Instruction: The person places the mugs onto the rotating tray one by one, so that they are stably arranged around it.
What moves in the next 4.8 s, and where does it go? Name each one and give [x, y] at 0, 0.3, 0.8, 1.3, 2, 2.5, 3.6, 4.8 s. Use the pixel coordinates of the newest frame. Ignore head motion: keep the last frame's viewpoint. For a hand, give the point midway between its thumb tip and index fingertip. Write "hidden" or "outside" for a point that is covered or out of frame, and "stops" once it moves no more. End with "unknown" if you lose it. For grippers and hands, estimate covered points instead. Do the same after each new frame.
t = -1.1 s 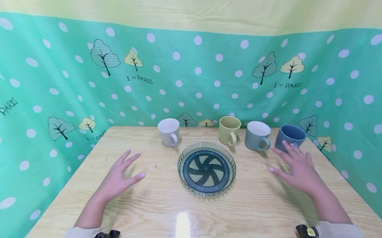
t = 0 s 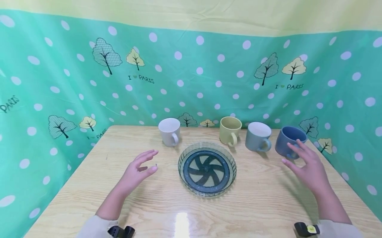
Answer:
left hand: [153, 160] [157, 158] [164, 158] [167, 159] [174, 161] [177, 163] stops
right hand: [287, 152] [291, 151] [298, 151] [300, 151] [300, 150] [298, 150] [298, 151] [302, 152]

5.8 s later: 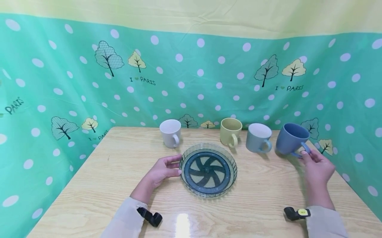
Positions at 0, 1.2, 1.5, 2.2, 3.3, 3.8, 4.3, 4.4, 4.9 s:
dark blue mug: [292, 139] [298, 132] [296, 130] [286, 129] [268, 130] [263, 132] [256, 132] [254, 132] [245, 135]
right hand: [306, 149] [316, 141] [315, 140] [306, 138] [288, 139] [283, 139] [275, 140] [273, 141] [264, 143]

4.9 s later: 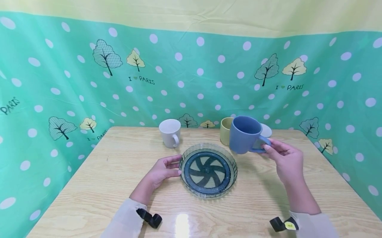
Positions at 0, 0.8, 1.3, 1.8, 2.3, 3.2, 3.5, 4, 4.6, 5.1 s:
dark blue mug: [245, 135] [231, 139] [220, 135] [214, 133] [211, 136] [210, 139] [210, 139] [209, 141] [209, 143] [207, 145]
right hand: [264, 143] [249, 144] [238, 138] [231, 136] [228, 139] [226, 143] [225, 144] [225, 145] [224, 147] [222, 149]

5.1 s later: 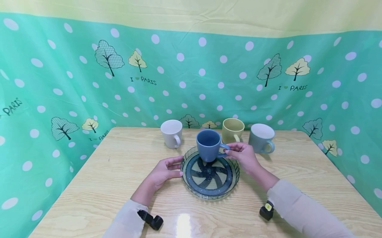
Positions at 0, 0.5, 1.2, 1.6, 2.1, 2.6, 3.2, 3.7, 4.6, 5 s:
right hand: [224, 150] [225, 149] [228, 146] [231, 143] [238, 144] [247, 145] [256, 146] [264, 147] [275, 148] [273, 147]

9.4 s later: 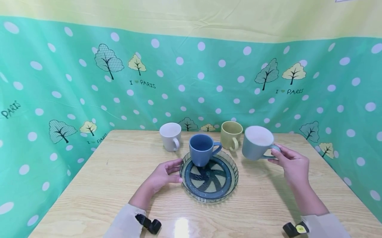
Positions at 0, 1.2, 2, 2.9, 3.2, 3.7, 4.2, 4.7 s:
light blue mug with white interior: [257, 143] [246, 147] [239, 149] [232, 153] [229, 155] [225, 156] stops
right hand: [273, 148] [263, 150] [254, 153] [246, 156] [243, 157] [239, 159] stops

